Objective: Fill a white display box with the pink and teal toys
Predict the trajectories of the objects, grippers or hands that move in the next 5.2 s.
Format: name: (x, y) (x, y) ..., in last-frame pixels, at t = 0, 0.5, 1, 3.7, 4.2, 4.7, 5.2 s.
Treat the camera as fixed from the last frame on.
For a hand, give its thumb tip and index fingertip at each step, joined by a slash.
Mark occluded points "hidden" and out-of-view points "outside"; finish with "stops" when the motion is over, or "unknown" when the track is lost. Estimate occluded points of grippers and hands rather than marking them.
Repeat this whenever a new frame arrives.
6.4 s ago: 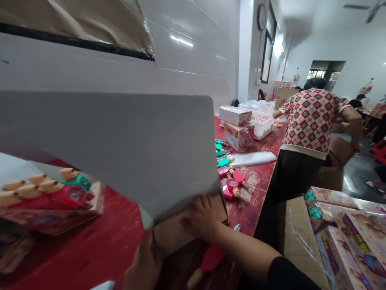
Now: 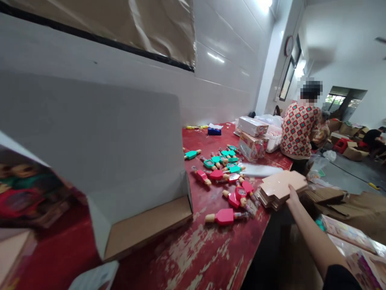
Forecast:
white display box: (127, 173) (127, 173) (132, 170) (158, 181) (165, 177) (165, 172) (165, 173)
brown cardboard insert: (150, 226) (150, 226) (159, 222) (189, 257) stops
stack of flat cardboard sheets: (282, 188) (277, 181) (274, 178) stops
pink toy: (224, 217) (224, 217) (224, 217) (155, 260) (146, 262) stops
pink toy: (233, 200) (233, 200) (233, 200) (233, 200) (253, 196) (218, 275) (224, 272)
right hand: (289, 185)/(285, 185) (282, 179)/(283, 184) (230, 237)/(239, 217) (244, 203)/(246, 212) (266, 187)/(268, 187) (246, 223)/(241, 222) outside

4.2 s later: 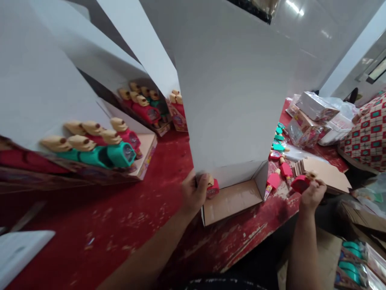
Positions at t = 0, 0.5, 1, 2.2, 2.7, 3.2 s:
white display box: (229, 129) (228, 124) (228, 126) (222, 141) stops
pink toy: (302, 184) (248, 226) (252, 226) hidden hidden hidden
pink toy: (273, 181) (273, 181) (273, 181) (268, 179) (273, 189) (245, 186)
right hand: (316, 182)/(318, 182) (283, 203)/(277, 198) (238, 242)/(239, 240) (270, 177)/(271, 170) (276, 196)/(277, 183) (239, 185)/(243, 175)

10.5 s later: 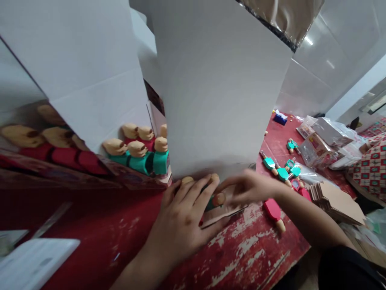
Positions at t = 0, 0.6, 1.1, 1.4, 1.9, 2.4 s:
white display box: (214, 125) (214, 125) (214, 125) (214, 125) (226, 140) (162, 129)
teal toy: (213, 184) (213, 182) (212, 182) (209, 183) (200, 181) (200, 181)
teal toy: (212, 202) (219, 194) (218, 198) (215, 203) (199, 196) (199, 196)
teal toy: (269, 164) (273, 162) (228, 220) (220, 216) (201, 207) (201, 177)
left hand: (224, 209)/(220, 182) (214, 194)/(223, 186) (213, 194)/(223, 184) (211, 193)/(221, 182) (215, 208)/(195, 165) (232, 215)/(233, 202)
right hand: (232, 177)/(230, 174) (275, 167)/(274, 164) (242, 231)/(222, 220) unknown

